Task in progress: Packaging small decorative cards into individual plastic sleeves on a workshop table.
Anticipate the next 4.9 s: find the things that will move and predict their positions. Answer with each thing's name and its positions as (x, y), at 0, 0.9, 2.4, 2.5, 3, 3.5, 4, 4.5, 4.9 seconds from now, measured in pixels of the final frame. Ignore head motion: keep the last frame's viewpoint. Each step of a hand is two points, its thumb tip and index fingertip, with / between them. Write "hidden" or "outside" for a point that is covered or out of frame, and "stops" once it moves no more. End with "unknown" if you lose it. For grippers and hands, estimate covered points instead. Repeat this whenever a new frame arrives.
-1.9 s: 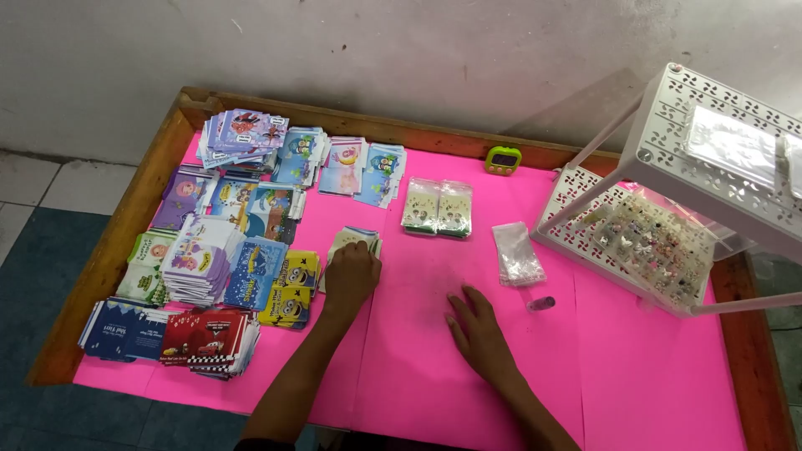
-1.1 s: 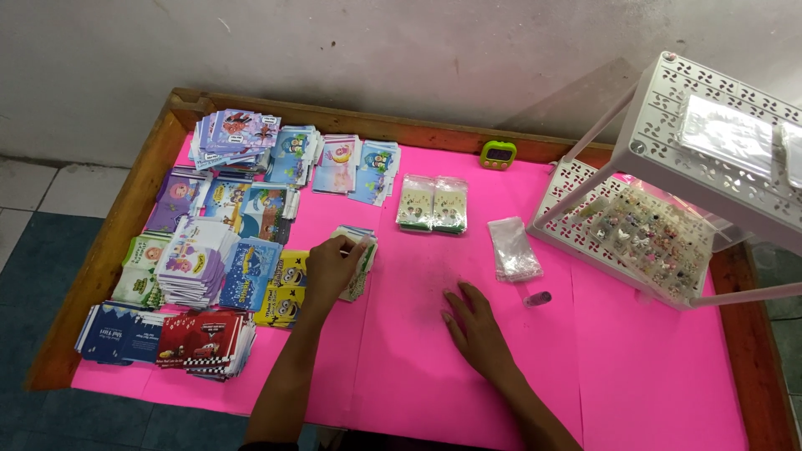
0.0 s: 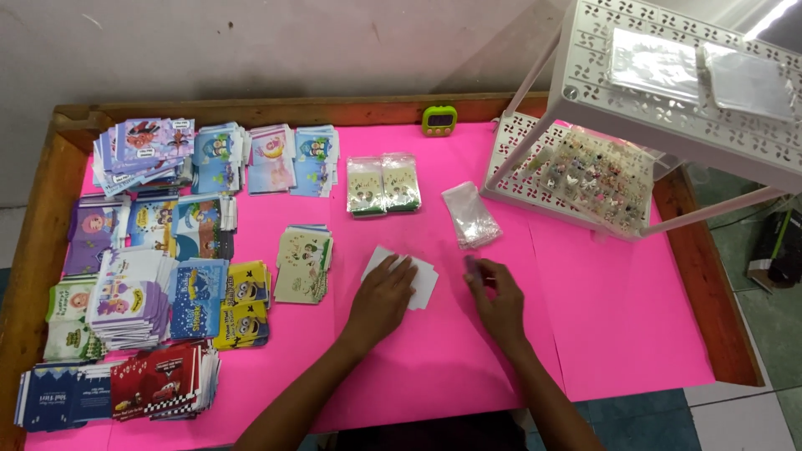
small purple-grey stick tool: (472, 268) (432, 312) (422, 258) (428, 263) (429, 311) (428, 313) (426, 260) (421, 256) (439, 295)
right hand: (465, 275)/(476, 265) (420, 312)/(421, 301) (413, 259)/(415, 250) (419, 262)/(420, 253) (418, 311)/(420, 302) (416, 313)/(419, 306) (417, 260)/(420, 253) (410, 257)/(415, 250) (429, 295)/(434, 288)

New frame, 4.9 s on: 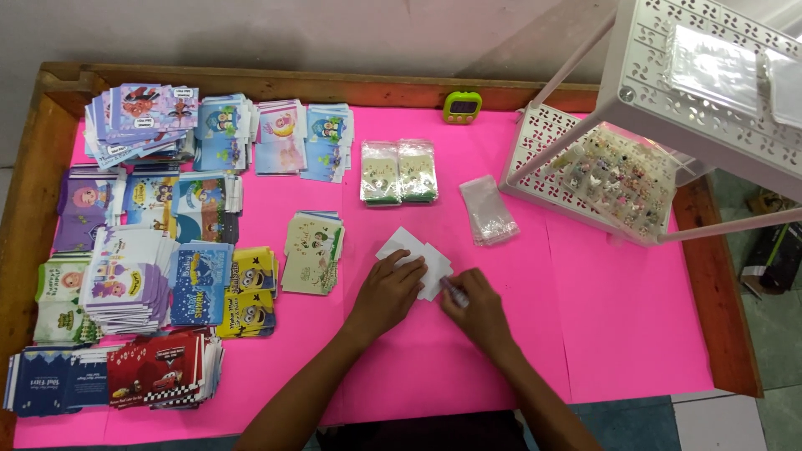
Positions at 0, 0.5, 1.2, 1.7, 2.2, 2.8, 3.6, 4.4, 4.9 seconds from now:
small purple-grey stick tool: (455, 293) (457, 288) (440, 256) (439, 254) (440, 312) (455, 290) (439, 252) (462, 281) (453, 270)
left hand: (419, 283)/(424, 270) (420, 283)/(424, 271) (420, 283)/(425, 269) (421, 283)/(425, 269) (420, 284)/(424, 270) (423, 283)/(421, 251) (421, 284)/(426, 264) stops
right hand: (444, 292)/(450, 285) (446, 287)/(454, 282) (425, 255)/(434, 251) (426, 256)/(433, 247) (426, 310)/(433, 303) (442, 292)/(450, 282) (427, 252)/(435, 245) (451, 280)/(460, 274) (442, 271)/(448, 263)

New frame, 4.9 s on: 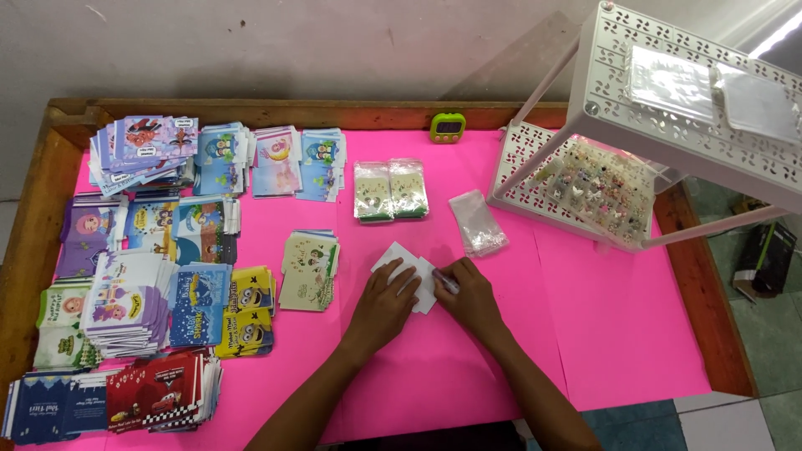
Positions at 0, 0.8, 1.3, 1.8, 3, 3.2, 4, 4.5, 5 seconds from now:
small purple-grey stick tool: (446, 282) (434, 270) (436, 322) (505, 266) (518, 261) stops
left hand: (415, 297)/(419, 279) (414, 296)/(419, 278) (414, 295)/(419, 279) (409, 302)/(430, 285) (416, 300)/(421, 290) (414, 299)/(420, 289) (411, 304)/(420, 303) stops
right hand: (435, 283)/(441, 275) (420, 272)/(428, 264) (424, 323)/(428, 317) (502, 261)/(506, 254) (441, 297)/(444, 294) (440, 300)/(444, 298) (440, 297)/(444, 295) (446, 290)/(448, 283) (437, 297)/(444, 287)

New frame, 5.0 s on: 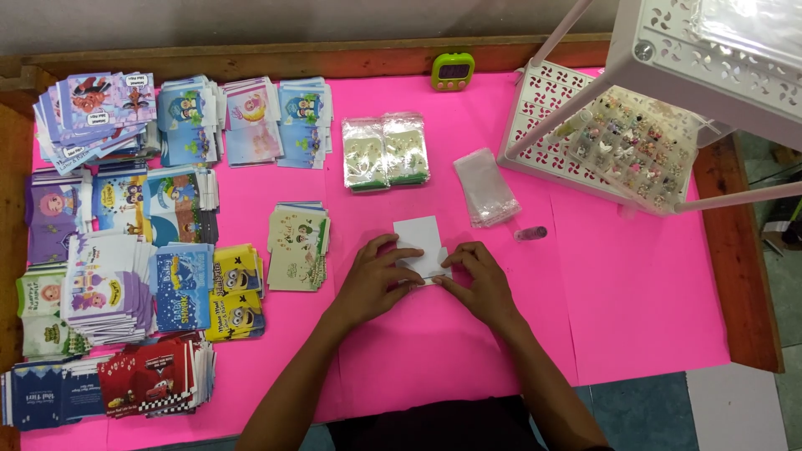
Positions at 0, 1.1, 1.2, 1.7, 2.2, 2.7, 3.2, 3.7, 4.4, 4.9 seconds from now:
left hand: (414, 284)/(420, 281) (408, 287)/(416, 280) (409, 287)/(416, 280) (397, 289)/(415, 282) stops
right hand: (439, 276)/(445, 265) (433, 285)/(447, 261) (439, 284)/(451, 261) (449, 275)/(453, 258) (411, 296)/(422, 307) (450, 285)/(462, 295) (409, 292)/(421, 303) (452, 283)/(460, 293) (425, 288)/(437, 297) (422, 288)/(430, 298)

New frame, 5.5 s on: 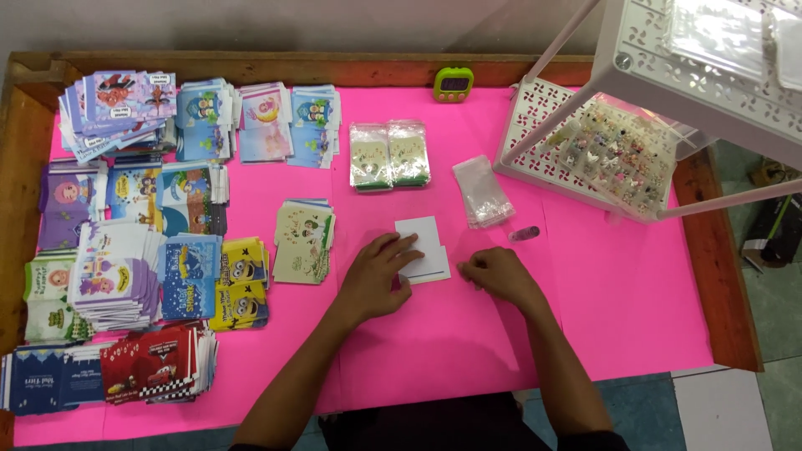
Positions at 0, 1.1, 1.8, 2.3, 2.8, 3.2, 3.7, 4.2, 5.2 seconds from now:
pale green printed card with white back: (421, 249) (421, 270) (420, 270) (413, 269) stops
left hand: (405, 282)/(420, 255) (425, 254)/(428, 243) (419, 256)/(426, 253) (439, 273)/(431, 251) (437, 271)/(427, 251) (434, 271)/(425, 251) (432, 270)/(423, 252) stops
right hand: (461, 270)/(469, 282) (441, 264)/(442, 243) (455, 266)/(445, 253) (459, 267)/(440, 249) (460, 269)/(441, 250) (457, 268)/(434, 250) (467, 267)/(452, 254) (427, 246)/(435, 257) (434, 244)/(440, 253)

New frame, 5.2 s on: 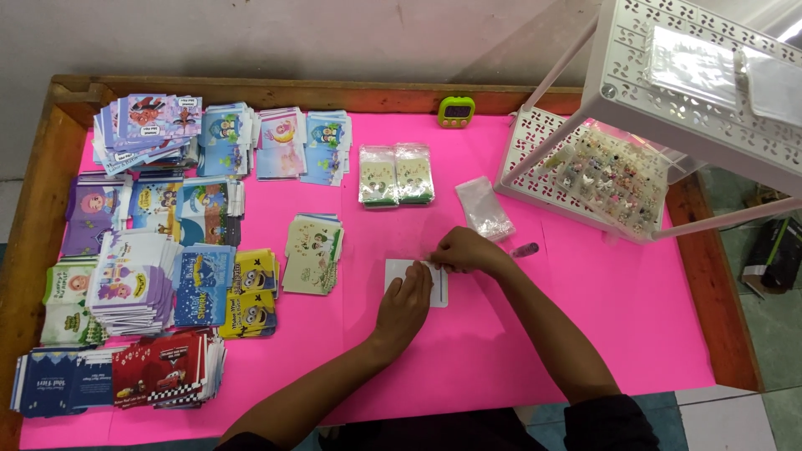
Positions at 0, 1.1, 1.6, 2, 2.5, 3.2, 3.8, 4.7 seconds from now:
pale green printed card with white back: (416, 282) (416, 283) (416, 282) (420, 233) (440, 230) (437, 233) (428, 242) (426, 241)
left hand: (429, 284)/(425, 270) (420, 281)/(423, 272) (424, 281)/(423, 276) (451, 289)/(444, 281) (427, 257)/(424, 262) (425, 258)/(421, 256) (419, 252)/(417, 264) (417, 253)/(417, 253)
right hand: (435, 259)/(441, 269) (452, 265)/(459, 272) (447, 276)/(444, 262) (440, 255)/(441, 242) (426, 261)/(430, 262) (453, 250)/(449, 258) (453, 257)/(443, 245) (438, 262)/(437, 257)

